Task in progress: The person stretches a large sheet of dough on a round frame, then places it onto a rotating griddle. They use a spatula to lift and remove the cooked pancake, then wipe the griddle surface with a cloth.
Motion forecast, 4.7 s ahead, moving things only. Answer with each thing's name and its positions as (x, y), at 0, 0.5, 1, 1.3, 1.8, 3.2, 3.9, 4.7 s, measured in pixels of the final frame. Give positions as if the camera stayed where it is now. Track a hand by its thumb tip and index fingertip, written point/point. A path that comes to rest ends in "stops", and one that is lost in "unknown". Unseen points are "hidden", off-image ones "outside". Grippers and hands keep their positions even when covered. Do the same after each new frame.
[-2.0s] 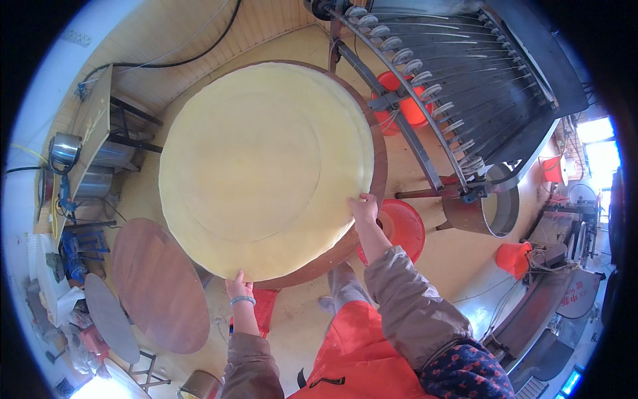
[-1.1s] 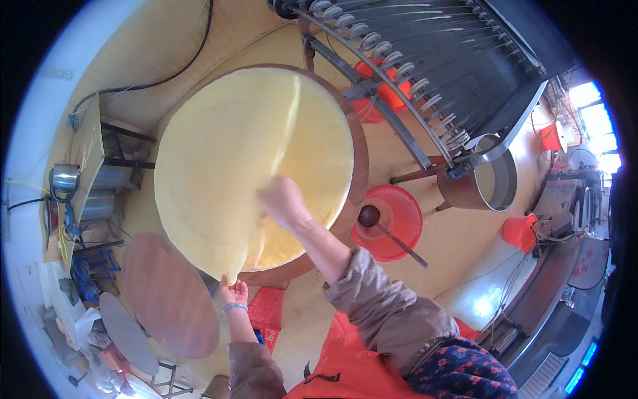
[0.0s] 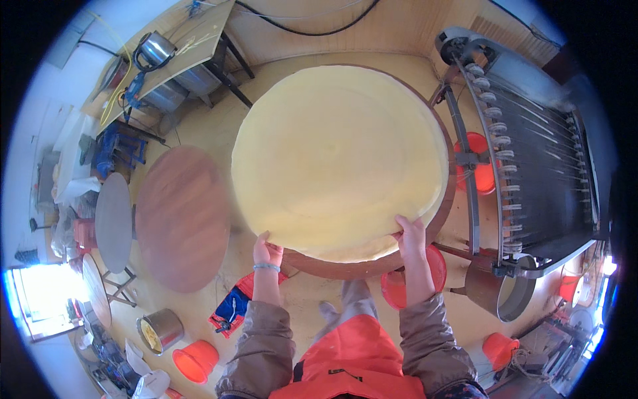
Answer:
large round yellow pancake: (339, 160) (326, 59) (316, 151) (321, 170) (317, 191) hidden hidden hidden
left hand: (266, 232)/(267, 226) (194, 35)/(194, 38) (292, 234)/(279, 225) (305, 246)/(295, 239) (296, 283)/(291, 280) outside outside outside
right hand: (399, 215)/(403, 204) (461, 51)/(461, 54) (438, 218)/(441, 205) (418, 234)/(421, 224) (416, 259)/(417, 263) outside outside outside/(250, 398)

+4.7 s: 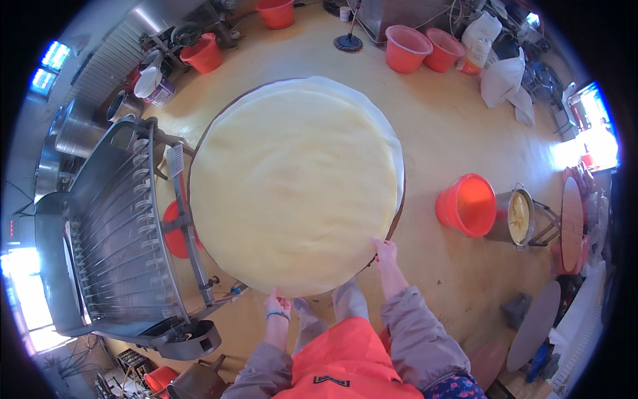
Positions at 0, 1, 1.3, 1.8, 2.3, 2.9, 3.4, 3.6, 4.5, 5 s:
large round yellow pancake: (292, 194) (273, 185) (270, 212) (286, 186) (279, 189) (277, 184) (262, 176) (246, 133) (256, 206) (252, 210)
left hand: (274, 287)/(278, 289) (178, 215)/(177, 205) (273, 279)/(267, 272) (300, 262)/(299, 263) (287, 263)/(279, 269) (275, 259)/(273, 264) (228, 211)/(227, 215) (172, 158)/(173, 157) (246, 256)/(247, 258) (227, 244)/(222, 245)
right hand: (372, 239)/(379, 240) (392, 143)/(393, 139) (424, 198)/(424, 184) (403, 206)/(404, 205) (397, 210)/(399, 212) (395, 207)/(395, 204) (402, 141)/(399, 136) (406, 71)/(401, 70) (377, 232)/(380, 228) (371, 240)/(376, 238)

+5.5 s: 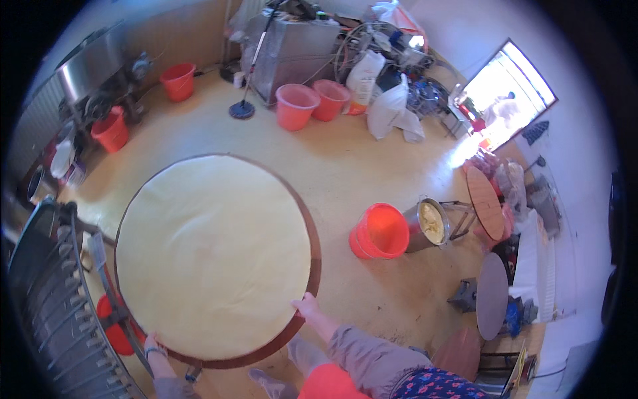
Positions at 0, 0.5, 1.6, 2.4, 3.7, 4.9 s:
large round yellow pancake: (212, 256) (219, 252) (212, 229) (225, 244) (219, 251) (211, 216)
left hand: (155, 325)/(163, 324) (193, 345)/(199, 338) (190, 286)/(182, 283) (213, 333)/(208, 333) (168, 327)/(172, 323) (154, 276)/(149, 270)
right hand: (292, 301)/(297, 296) (295, 298)/(300, 294) (300, 254)/(300, 253) (296, 290)/(297, 280) (290, 307)/(291, 300) (268, 238)/(270, 231)

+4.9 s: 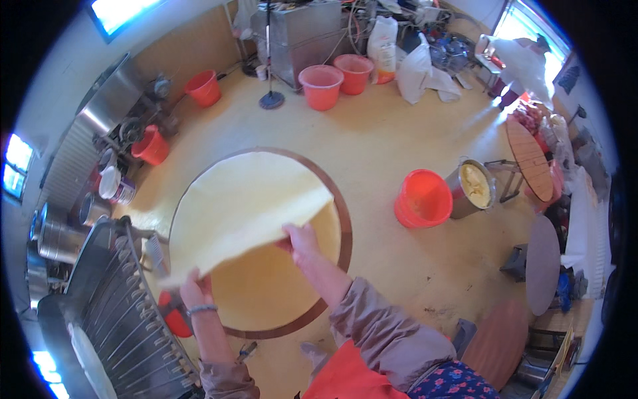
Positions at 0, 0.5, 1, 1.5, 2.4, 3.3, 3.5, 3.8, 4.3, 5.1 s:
large round yellow pancake: (247, 211) (256, 241) (251, 242) (252, 203) (252, 203) (252, 203) (252, 203) hidden hidden hidden
left hand: (193, 271)/(189, 267) (265, 319)/(263, 315) (253, 322)/(255, 322) (297, 334)/(298, 335) outside outside outside outside outside outside
right hand: (284, 227)/(287, 221) (321, 272)/(327, 263) (336, 291)/(341, 283) outside outside outside outside outside unknown

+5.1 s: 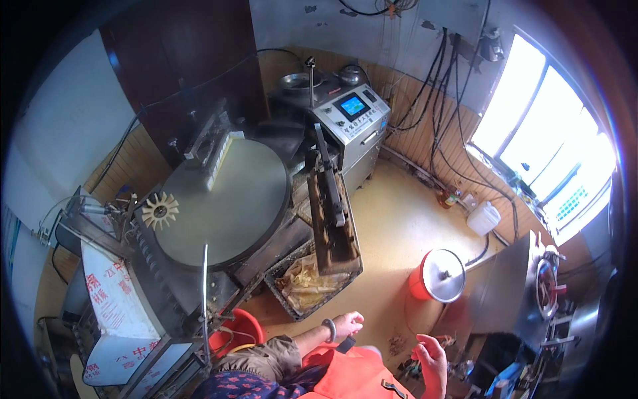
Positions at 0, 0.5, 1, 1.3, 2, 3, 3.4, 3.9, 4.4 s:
brown wiping cloth: hidden (326, 73) (326, 73) (326, 73) (311, 83) (356, 119) (353, 144) (355, 140) (359, 135)
left hand: (360, 327)/(361, 322) (385, 249)/(382, 246) (376, 185)/(373, 185) (368, 160)/(365, 161) (376, 154)/(373, 161) (355, 124)/(343, 128) (355, 145)/(343, 151) (359, 137)/(347, 141) (360, 136)/(351, 139)
right hand: (417, 347)/(417, 338) (430, 209)/(425, 208) (399, 131)/(396, 129) (373, 98)/(370, 95) (313, 84)/(313, 86) (360, 114)/(354, 112) (359, 134)/(343, 132) (367, 140)/(357, 144) (372, 135)/(354, 141)

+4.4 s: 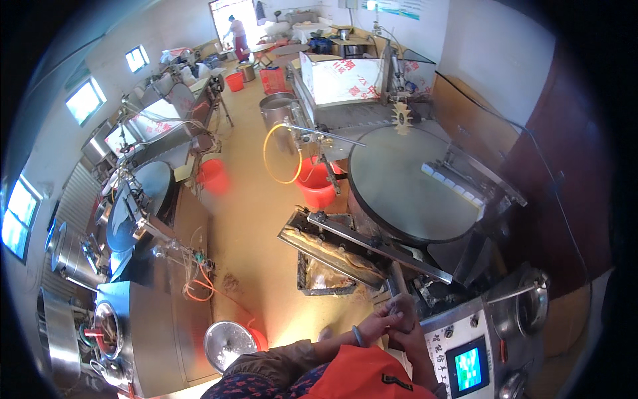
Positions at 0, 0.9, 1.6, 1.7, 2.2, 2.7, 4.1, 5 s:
brown wiping cloth: (402, 313) (399, 322) (337, 312) (335, 312) (331, 312) (320, 307) (294, 319) (295, 327)
metal spatula with red-brown handle: (501, 342) (501, 342) (501, 342) (502, 339) (497, 340) (478, 334) (467, 226) (474, 216)
left hand: (400, 314)/(405, 304) (396, 327)/(403, 318) (330, 298)/(339, 305) (327, 300)/(337, 307) (323, 302)/(335, 307) (316, 300)/(319, 296) (282, 316)/(288, 321) (285, 324)/(292, 324)
right hand: (391, 331)/(400, 306) (386, 336)/(403, 315) (493, 350)/(503, 346) (496, 347)/(505, 343) (498, 346)/(502, 343) (468, 360)/(477, 351) (466, 242)/(470, 234) (470, 226)/(473, 224)

